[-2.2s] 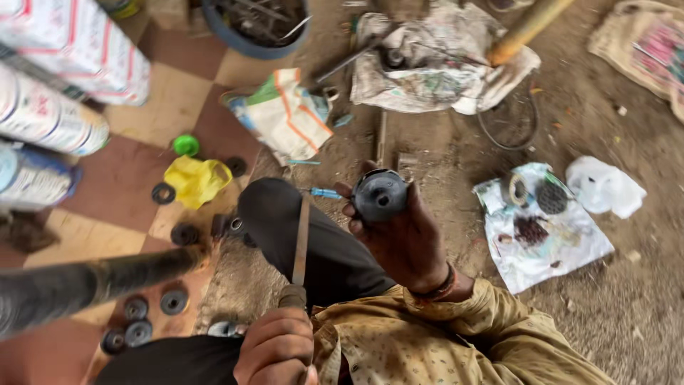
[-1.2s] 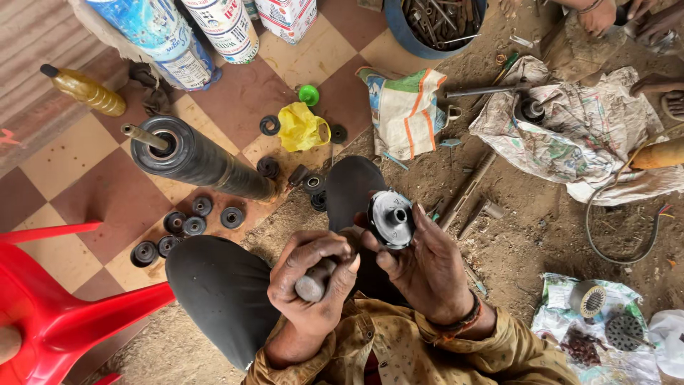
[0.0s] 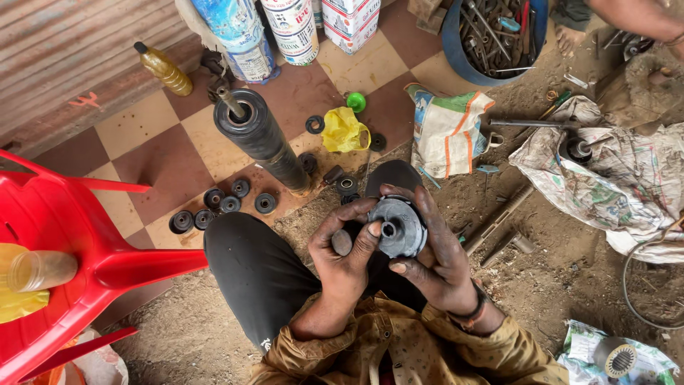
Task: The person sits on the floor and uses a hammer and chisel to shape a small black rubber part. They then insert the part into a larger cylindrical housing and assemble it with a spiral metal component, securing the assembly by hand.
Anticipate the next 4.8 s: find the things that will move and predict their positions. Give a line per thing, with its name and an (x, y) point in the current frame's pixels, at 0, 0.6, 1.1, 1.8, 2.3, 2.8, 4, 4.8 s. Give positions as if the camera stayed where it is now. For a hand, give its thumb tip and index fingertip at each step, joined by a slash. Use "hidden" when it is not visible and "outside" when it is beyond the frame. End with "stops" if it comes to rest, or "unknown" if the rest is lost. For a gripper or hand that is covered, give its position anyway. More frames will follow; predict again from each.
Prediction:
metal file with wooden handle: (342, 242) (381, 225) (393, 192) (389, 167) (384, 170) (381, 167) (391, 144) (374, 133)
black round impeller disc: (397, 228) (441, 218) (434, 197) (423, 173) (420, 172) (414, 172) (416, 153) (449, 144)
left hand: (380, 226)/(371, 205) (352, 250)/(355, 235) (394, 248)/(380, 235) (385, 266)/(393, 224) (391, 271)/(392, 227) (371, 240)/(387, 233) (391, 214)/(397, 210) (363, 189)/(380, 201)
right hand: (390, 270)/(415, 189) (425, 260)/(464, 181) (424, 225)/(441, 174) (426, 191)/(423, 158) (434, 177)/(419, 163) (429, 182)/(412, 160) (429, 153)/(416, 135) (473, 162)/(451, 136)

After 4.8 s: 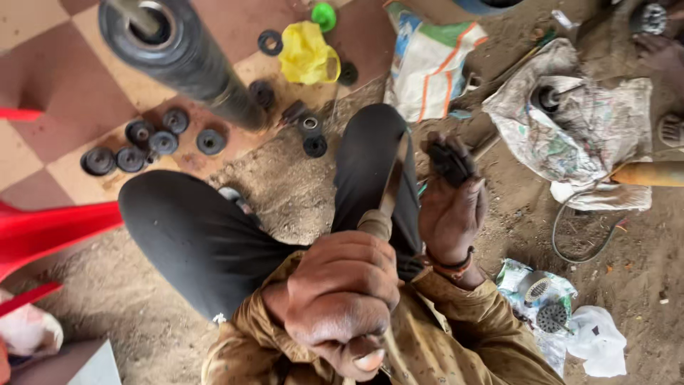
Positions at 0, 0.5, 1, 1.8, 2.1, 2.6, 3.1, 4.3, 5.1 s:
metal file with wooden handle: (381, 214) (381, 228) (375, 233) (363, 230) (371, 223) (376, 216) (375, 226) (324, 218) (338, 173)
black round impeller disc: (450, 163) (407, 169) (400, 175) (394, 156) (395, 151) (394, 158) (395, 236) (454, 158) (463, 147)
left hand: (379, 358)/(386, 315) (383, 373)/(381, 330) (383, 374)/(378, 334) (378, 364)/(376, 329) (379, 364)/(374, 326) (379, 368)/(381, 320) (365, 383)/(372, 333) (206, 309)/(247, 275) (363, 211)/(353, 219)
right hand: (477, 193)/(453, 152) (428, 187)/(409, 152) (420, 189)/(401, 165) (407, 177)/(398, 151) (406, 175)/(395, 151) (408, 174)/(397, 150) (424, 220)/(399, 192) (492, 164)/(453, 148) (498, 149)/(461, 135)

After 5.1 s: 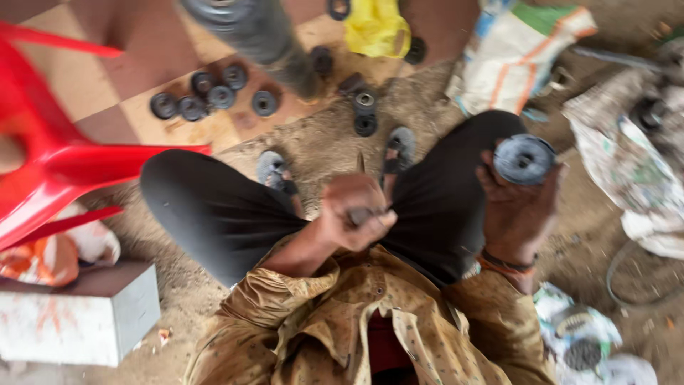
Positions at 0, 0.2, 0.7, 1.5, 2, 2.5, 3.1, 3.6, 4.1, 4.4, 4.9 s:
metal file with wooden handle: (360, 176) (312, 188) (250, 157) (282, 151) (296, 148) (295, 159) stops
black round impeller disc: (524, 159) (525, 154) (493, 147) (463, 184) (488, 166) (478, 176) (494, 214) (481, 246) (481, 271) (471, 259) (457, 254)
left hand: (389, 212)/(378, 218) (370, 238)/(352, 229) (307, 178)/(294, 177) (339, 165)/(341, 154) (345, 144)/(346, 136) (368, 143)/(367, 140) (479, 251)/(490, 179) (482, 296)/(495, 216) (467, 288)/(507, 270) (477, 311)/(478, 234) (458, 286)/(447, 218)
right hand: (567, 171)/(526, 145) (571, 164)/(526, 143) (535, 162)/(495, 138) (501, 192)/(462, 164) (531, 173)/(489, 144) (523, 181)/(482, 152) (552, 213)/(498, 184) (531, 242)/(519, 208) (507, 250)/(505, 244) (504, 250)/(524, 226) (470, 269)/(477, 246)

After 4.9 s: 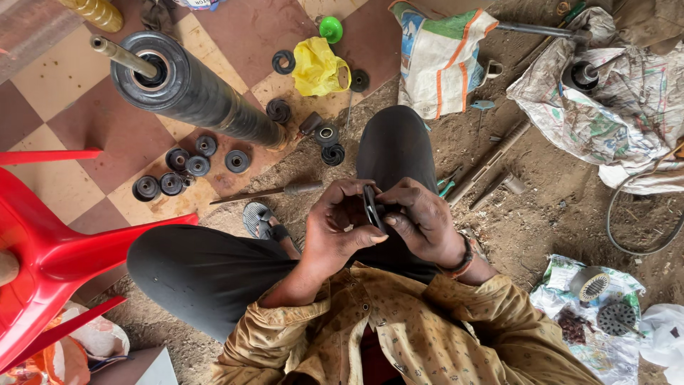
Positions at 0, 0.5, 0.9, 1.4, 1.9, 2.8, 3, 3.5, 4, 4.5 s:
black round impeller disc: (373, 210) (365, 203) (359, 197) (352, 197) (351, 201) (331, 200) (331, 205) (326, 200) (259, 122) outside
long dark cylindrical housing with shaft: (198, 94) (198, 94) (198, 94) (198, 94) (198, 94) (198, 94) (198, 94) (198, 94) (198, 94) (168, 81)
left hand: (381, 232)/(363, 188) (359, 203)/(364, 190) (329, 185)/(358, 187) (316, 186)/(355, 192) (315, 194)/(352, 197) (343, 229)/(319, 175) (358, 227)/(317, 182) (346, 235)/(286, 180) (266, 192)/(212, 107) (197, 81)/(44, 30)
right hand: (383, 217)/(383, 199) (386, 197)/(381, 186) (376, 214)/(378, 193) (370, 221)/(374, 204) (369, 216)/(377, 203) (383, 225)/(362, 202) (383, 199)/(365, 184) (356, 199)/(342, 183) (285, 134)/(278, 107) outside

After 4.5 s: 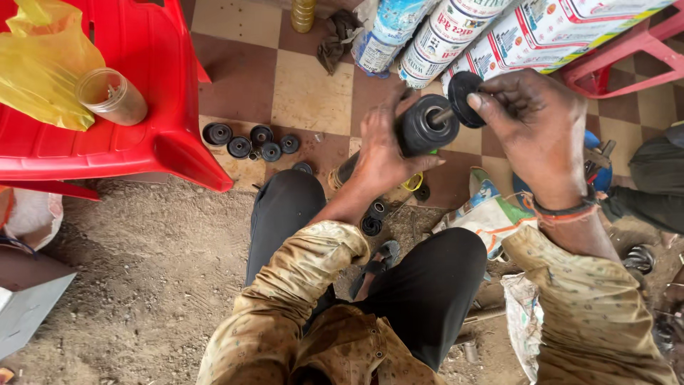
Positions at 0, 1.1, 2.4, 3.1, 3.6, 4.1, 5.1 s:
black round impeller disc: (467, 99) (477, 90) (472, 118) (467, 125) (457, 122) (456, 120) (451, 115)
long dark cylindrical housing with shaft: (398, 141) (405, 135) (432, 148) (431, 140) (413, 146) (406, 144) (410, 131)
left hand: (437, 166)/(401, 87) (450, 148)/(429, 89) (463, 164)/(447, 89) (467, 166)/(471, 109) (458, 158)/(431, 82) (462, 155)/(439, 89) (452, 137)/(429, 89)
right hand: (477, 99)/(488, 96) (483, 101)/(495, 79) outside outside (471, 131)/(479, 99) (468, 124)/(479, 106) (487, 82)/(500, 69)

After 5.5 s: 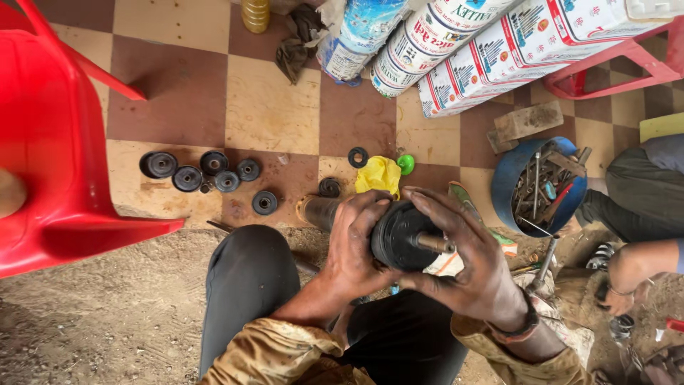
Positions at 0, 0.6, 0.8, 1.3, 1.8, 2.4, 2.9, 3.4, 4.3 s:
black round impeller disc: (411, 236) (503, 274) (463, 270) (407, 266) (411, 279) outside (528, 236) (498, 308) (497, 314)
long dark cylindrical housing with shaft: (358, 222) (335, 249) (333, 254) (329, 255) (331, 261) (325, 261) (346, 252) (368, 238) (375, 283)
left hand: (412, 263)/(381, 200) (431, 278)/(389, 204) (432, 286)/(397, 218) (423, 294)/(392, 216) (430, 294)/(394, 218) (427, 297)/(378, 226) (445, 315)/(400, 245) (454, 294)/(417, 233) (454, 324)/(426, 248)
right hand: (398, 283)/(414, 219) (459, 314)/(493, 211) (464, 322)/(467, 237) (409, 304)/(421, 231) (418, 314)/(428, 238) (622, 321)/outside (532, 271)/(543, 208) (472, 339)/(522, 264) (450, 344)/(497, 288)

